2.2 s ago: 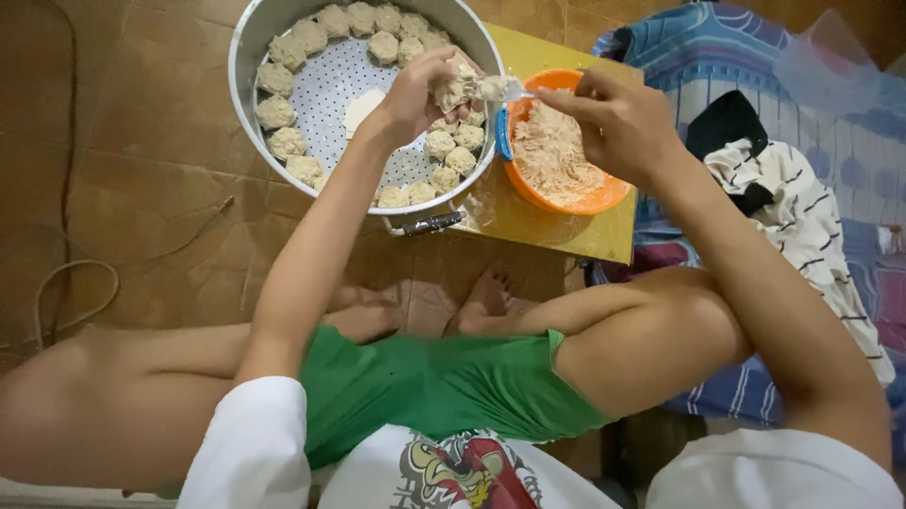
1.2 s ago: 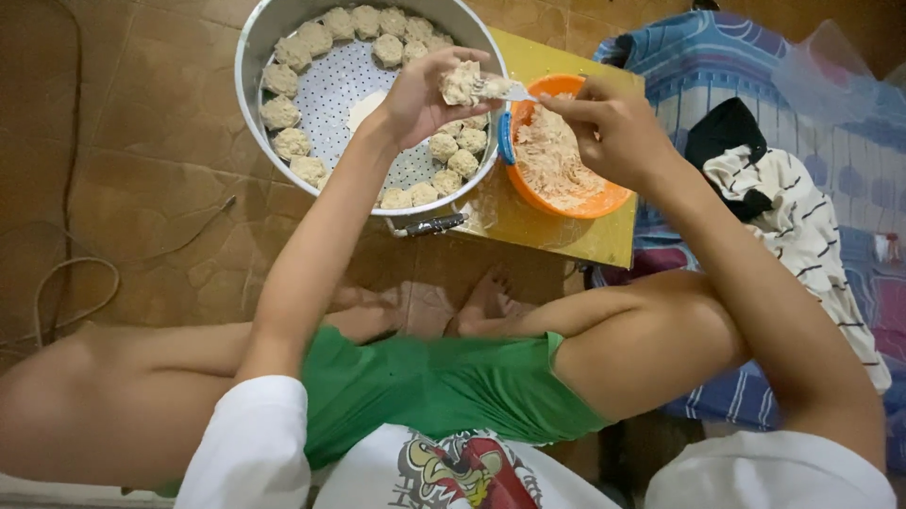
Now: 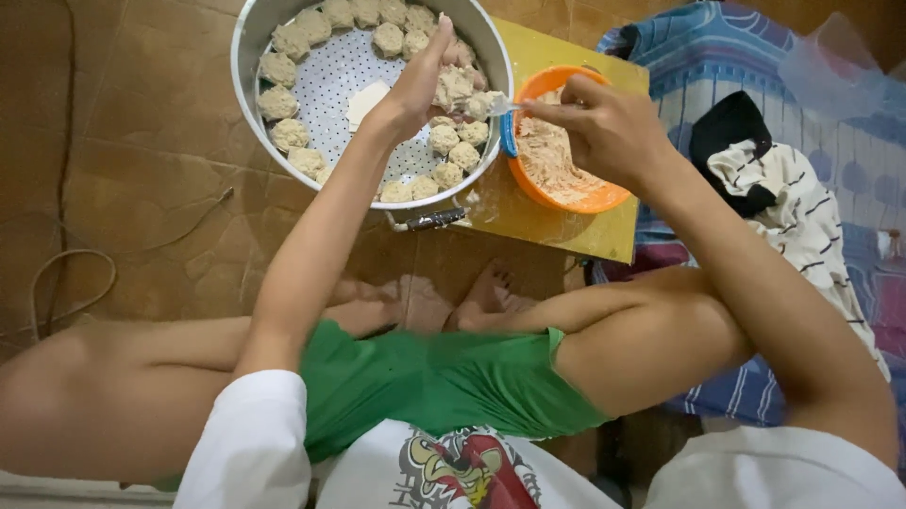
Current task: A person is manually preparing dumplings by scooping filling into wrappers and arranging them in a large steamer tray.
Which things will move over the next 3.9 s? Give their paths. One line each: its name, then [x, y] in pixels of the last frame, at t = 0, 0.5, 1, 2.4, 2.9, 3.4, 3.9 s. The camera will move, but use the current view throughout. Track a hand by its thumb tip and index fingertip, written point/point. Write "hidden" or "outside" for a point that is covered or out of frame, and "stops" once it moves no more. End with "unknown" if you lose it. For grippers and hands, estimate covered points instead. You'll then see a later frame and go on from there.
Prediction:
metal fork: [517, 106] [522, 92] [524, 89] [526, 82] [540, 65] [514, 88] [566, 37]
dumpling: [453, 89] [459, 93] [459, 92] [454, 82] [456, 81] [457, 82] [454, 67]
left hand: [448, 20]/[448, 25] [451, 22]/[446, 19] [443, 21]/[455, 37] [438, 15]/[476, 79] [436, 13]/[473, 76] [439, 16]/[482, 73] [462, 34]/[478, 52]
right hand: [570, 109]/[522, 109] [576, 101]/[530, 97] [584, 98]/[531, 88] [589, 93]/[532, 82] [599, 82]/[548, 69] [567, 103]/[520, 88] [613, 59]/[575, 41]

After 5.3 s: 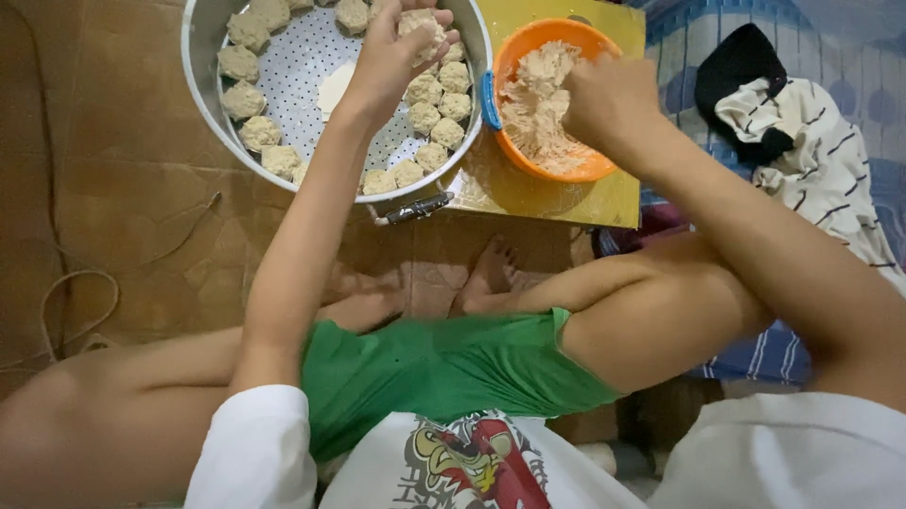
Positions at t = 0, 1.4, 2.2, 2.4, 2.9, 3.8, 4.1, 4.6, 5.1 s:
metal fork: hidden [508, 23] [531, 15] [510, 39] [510, 32] [506, 42] [503, 38] hidden hidden
dumpling: [420, 34] [424, 37] [422, 43] [427, 54] [426, 66] [420, 71] [415, 70] [427, 57] [428, 58]
left hand: [431, 29]/[440, 4] outside/[445, 0] [428, 40]/outside [432, 45]/[447, 6] outside/[460, 17] outside/[449, 64] outside/[441, 67] [446, 25]/[456, 22] [442, 24]/[448, 24]
right hand: [591, 103]/[589, 109] [569, 46]/[526, 27] [589, 28]/[558, 16] [560, 45]/[524, 33] [562, 39]/[520, 33] [572, 37]/[512, 42] [560, 42]/[510, 37] [603, 115]/[581, 117] [586, 114]/[563, 111]

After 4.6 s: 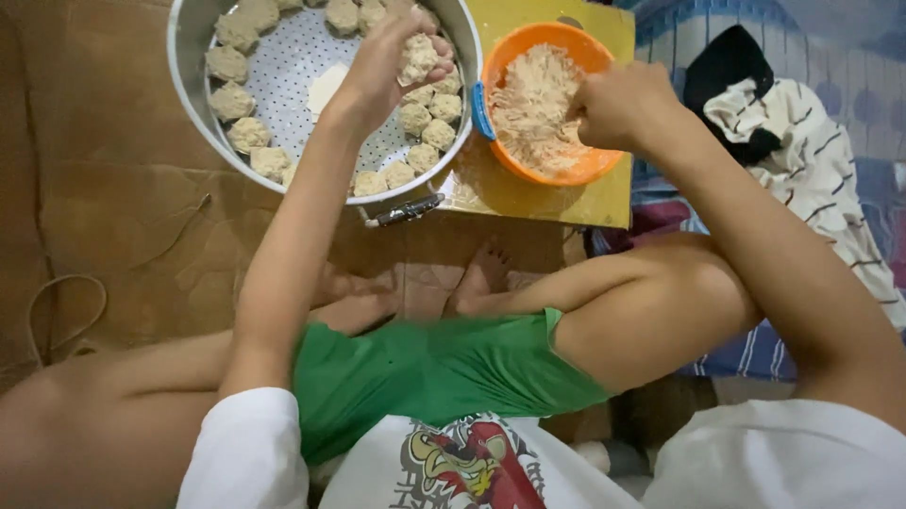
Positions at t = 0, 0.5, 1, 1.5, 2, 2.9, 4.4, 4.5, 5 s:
metal fork: hidden hidden hidden [549, 129] [546, 46] [497, 38] [466, 44] [469, 19] [457, 40]
dumpling: [416, 58] [417, 59] [418, 61] [418, 61] [416, 57] [424, 43] [395, 45] [400, 41] [396, 37]
left hand: [434, 27]/[444, 23] [430, 25]/[437, 25] [428, 20]/[441, 21] [428, 16]/[438, 30] outside/[436, 26] [424, 25]/outside outside/[410, 22] outside/[410, 14] outside/[410, 9]
right hand: [592, 115]/[570, 118] [575, 115]/[552, 112] [574, 123]/[552, 128] [570, 124]/[551, 130] [583, 54]/[556, 53] [549, 57]/[511, 38] [525, 66]/[477, 47] [528, 50]/[484, 22] [518, 60]/[467, 47]

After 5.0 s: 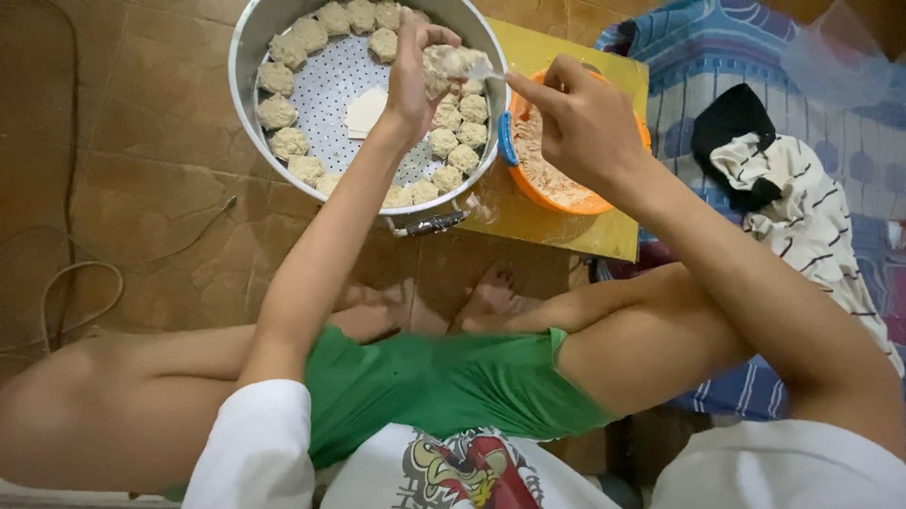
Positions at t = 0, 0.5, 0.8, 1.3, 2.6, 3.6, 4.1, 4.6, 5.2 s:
metal fork: [498, 75] [512, 68] [506, 61] [499, 70] [509, 60] [508, 64] [509, 50] [504, 70] [521, 46]
dumpling: [442, 68] [441, 50] [431, 54] [429, 43] [440, 55] [436, 44] [436, 47] [430, 47] [440, 46]
left hand: [407, 15]/[456, 45] [410, 7]/[436, 28] [413, 15]/[443, 23] [422, 23]/outside [433, 27]/[456, 34] [416, 16]/[443, 9] [421, 20]/[448, 18] [417, 17]/[437, 18] [424, 16]/[456, 20]
right hand: [552, 97]/[507, 82] [568, 82]/[517, 68] [548, 88]/[517, 64] [555, 97]/[508, 78] [558, 82]/[521, 63] [554, 91]/[519, 64] [557, 77]/[519, 50] [549, 93]/[512, 73] [573, 76]/[532, 48]

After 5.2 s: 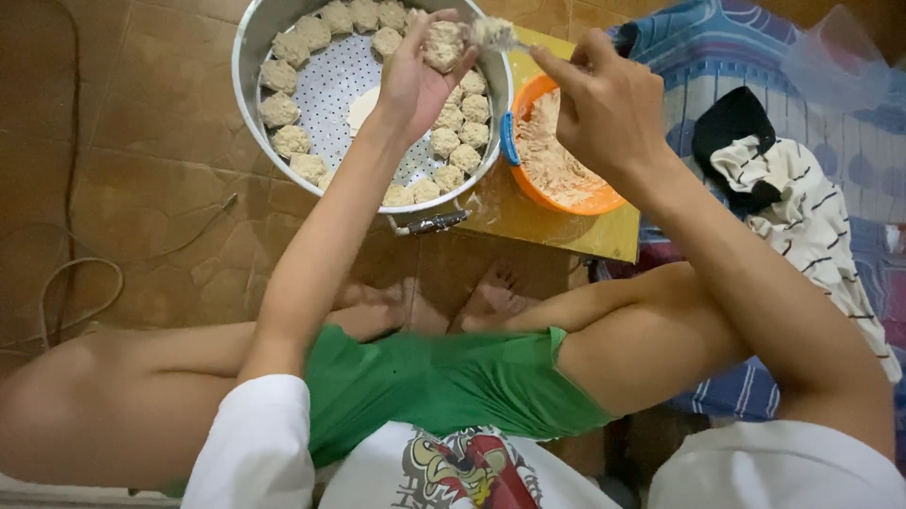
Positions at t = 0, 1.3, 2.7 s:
left hand: [427, 16]/[459, 19] [424, 23]/[418, 2] [431, 24]/[446, 7]
right hand: [576, 77]/[535, 48] [558, 78]/[523, 49] [566, 76]/[522, 60]

